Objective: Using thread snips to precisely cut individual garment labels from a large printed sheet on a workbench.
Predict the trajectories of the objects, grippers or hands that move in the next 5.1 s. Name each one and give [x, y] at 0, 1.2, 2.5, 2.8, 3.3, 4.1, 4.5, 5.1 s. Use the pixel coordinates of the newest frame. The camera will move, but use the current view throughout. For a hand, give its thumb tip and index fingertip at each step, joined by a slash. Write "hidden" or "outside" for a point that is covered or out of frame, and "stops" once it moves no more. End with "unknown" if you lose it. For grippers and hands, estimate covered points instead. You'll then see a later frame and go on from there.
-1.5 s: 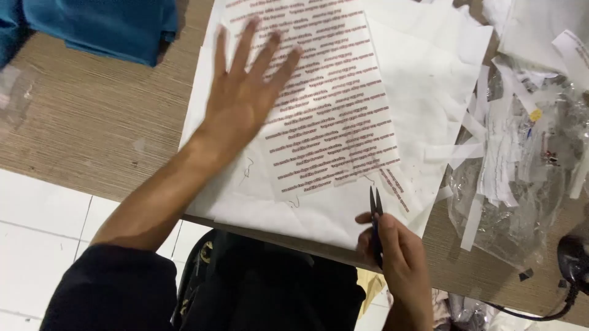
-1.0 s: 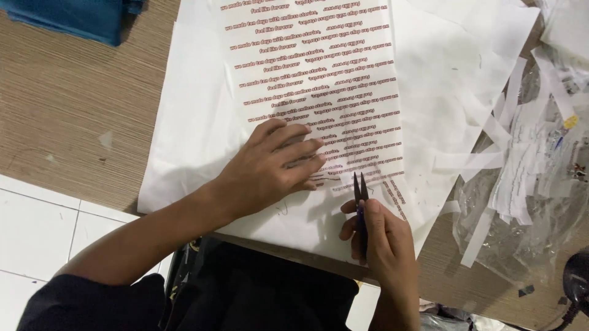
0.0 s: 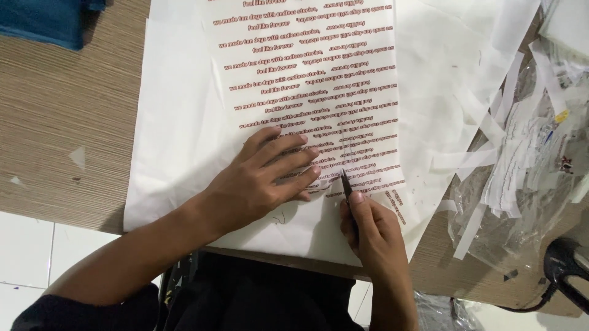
black thread snips: [351, 198] [335, 168] [363, 194] [360, 196] [355, 195] [382, 204] [362, 259] [349, 237]
translucent label sheet with red text: [308, 92] [319, 75] [332, 120] [332, 119] [332, 116] [337, 111] [339, 136] [335, 134]
left hand: [312, 190]/[315, 173] [218, 166]/[239, 149] [313, 222]/[313, 221] [314, 224]/[311, 224] [314, 223]/[310, 225] [304, 230]/[299, 227] [313, 240]/[314, 234] [309, 243]/[314, 236]
right hand: [357, 191]/[343, 223] [326, 178]/[340, 161] [368, 197]/[374, 189] [364, 199]/[371, 191] [359, 199]/[364, 189] [398, 216]/[381, 207] [374, 252]/[344, 258] [355, 244]/[350, 266]

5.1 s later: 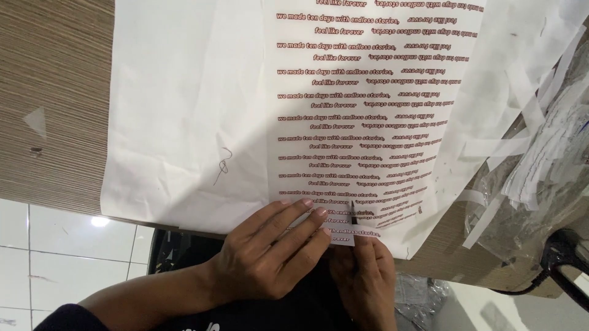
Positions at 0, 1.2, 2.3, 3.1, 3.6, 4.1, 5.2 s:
black thread snips: [354, 225] [352, 226] [508, 277] [435, 235] [433, 227] [434, 229] hidden
translucent label sheet with red text: [364, 109] [365, 106] [393, 125] [398, 124] [388, 128] [411, 154] [469, 248]
left hand: [321, 244]/[326, 234] [321, 243]/[326, 234] [354, 256]/[354, 242] [416, 227]/[403, 222] [410, 225]/[400, 222] [379, 198]/[396, 138] [529, 204]/[468, 188]
right hand: [361, 233]/[353, 256] [358, 233]/[347, 253] [458, 230]/[484, 262] [441, 244]/[412, 240] [440, 233]/[416, 248] [429, 235]/[407, 234] [408, 216]/[410, 207]

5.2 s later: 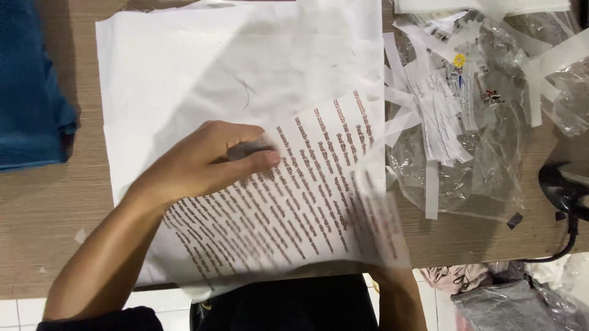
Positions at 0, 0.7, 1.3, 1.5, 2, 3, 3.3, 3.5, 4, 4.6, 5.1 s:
black thread snips: hidden [430, 220] [346, 204] [344, 195] [337, 186] [340, 203] [346, 209] [345, 210] [344, 210] [334, 212] [329, 217]
translucent label sheet with red text: [285, 202] [248, 208] [250, 213] [251, 207] [236, 199] [235, 206] [232, 208] [231, 209] [230, 211] [231, 216] [231, 219]
left hand: [276, 162]/[277, 169] [244, 177]/[260, 167] [276, 159]/[289, 154] [274, 157]/[290, 151] [269, 149]/[282, 136] [283, 185]/[286, 154] [283, 183]/[271, 157] [281, 181]/[271, 156] [278, 183]/[272, 158] [278, 190]/[279, 159] [275, 193]/[286, 153]
right hand: [372, 219]/[357, 209] [437, 212]/[416, 197] [339, 210]/[342, 210] [338, 202]/[342, 196] [330, 186]/[333, 191] [336, 213]/[340, 212] [342, 215]/[345, 219] [342, 219]/[343, 218] [340, 215]/[345, 223] [336, 217]/[334, 229] [330, 223]/[330, 233]

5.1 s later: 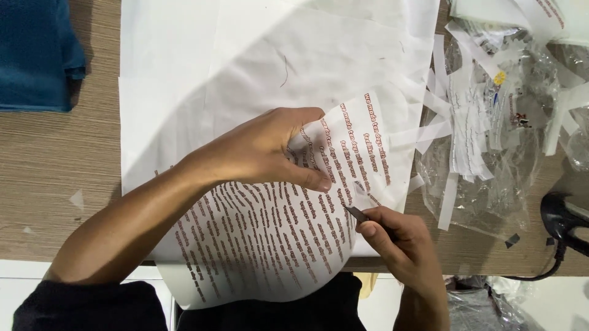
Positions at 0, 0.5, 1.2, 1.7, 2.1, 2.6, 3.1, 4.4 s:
translucent label sheet with red text: [271, 209] [274, 210] [281, 218] [282, 220] [285, 222] [283, 227] stops
left hand: [330, 189]/[337, 145] [333, 188]/[328, 152] [338, 188]/[342, 171] [339, 191]/[348, 177] [342, 191]/[347, 184] [340, 194]/[344, 183] [344, 198]/[343, 188] [340, 200]/[341, 184]
right hand: [366, 225]/[359, 234] [370, 225]/[365, 242] [377, 225]/[360, 242] [371, 223]/[356, 239] [369, 221]/[352, 238] [367, 221]/[355, 245] [365, 216]/[352, 237] [365, 218]/[361, 246]

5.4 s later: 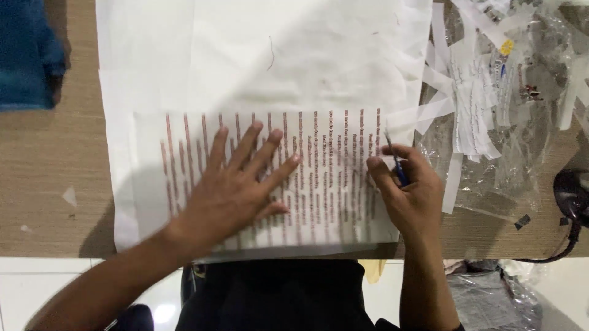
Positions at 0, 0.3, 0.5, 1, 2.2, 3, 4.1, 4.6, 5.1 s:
black thread snips: [398, 165] [376, 172] [350, 166] [336, 162] [323, 165] [324, 170] [282, 175] [278, 183] [269, 159]
translucent label sheet with red text: [267, 179] [227, 131] [227, 130] [220, 124] [215, 128] [235, 121] [230, 119] [238, 123] [222, 105]
left hand: [283, 212]/[298, 155] [221, 160]/[266, 127] [309, 219]/[289, 149] [299, 201]/[288, 157] [302, 221]/[285, 158] [226, 215]/[255, 182] [216, 219]/[237, 195] [217, 220]/[238, 199] [226, 201]/[242, 180]
right hand: [374, 163]/[380, 159] [367, 181]/[385, 163] [345, 174]/[359, 157] [333, 169]/[343, 153] [326, 170]/[329, 166] [325, 178]/[330, 158] [282, 179]/[286, 166] [281, 180]/[284, 175] [273, 155]/[276, 153]

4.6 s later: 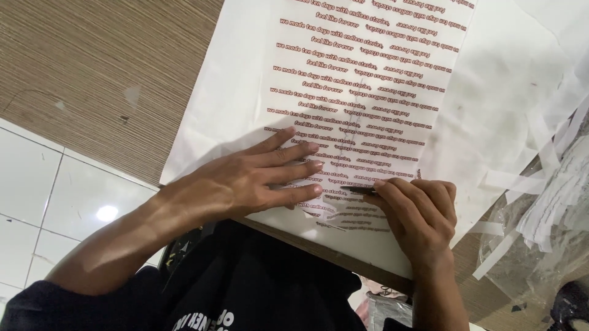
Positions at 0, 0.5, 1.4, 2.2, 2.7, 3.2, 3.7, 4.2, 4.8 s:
black thread snips: [365, 190] [364, 159] [350, 136] [411, 169] [416, 210] [461, 211] [405, 225] [378, 230] [384, 227]
translucent label sheet with red text: [354, 106] [350, 78] [324, 62] [352, 110] [360, 128] [349, 123] [352, 129] [353, 133] [354, 136]
left hand: [271, 191]/[322, 189] [285, 174]/[331, 170] [289, 164]/[332, 160] [306, 217]/[319, 165] [302, 212]/[325, 154] [341, 251]/[345, 218] [342, 239]/[346, 238] [336, 255]/[338, 249] [341, 262]/[344, 257]
right hand: [371, 189]/[377, 186] [371, 157]/[375, 157] [355, 137]/[359, 131] [393, 175]/[421, 162] [382, 205]/[409, 190] [449, 214]/[444, 201] [400, 231]/[380, 237] [375, 237]/[375, 263] [373, 251]/[392, 233]

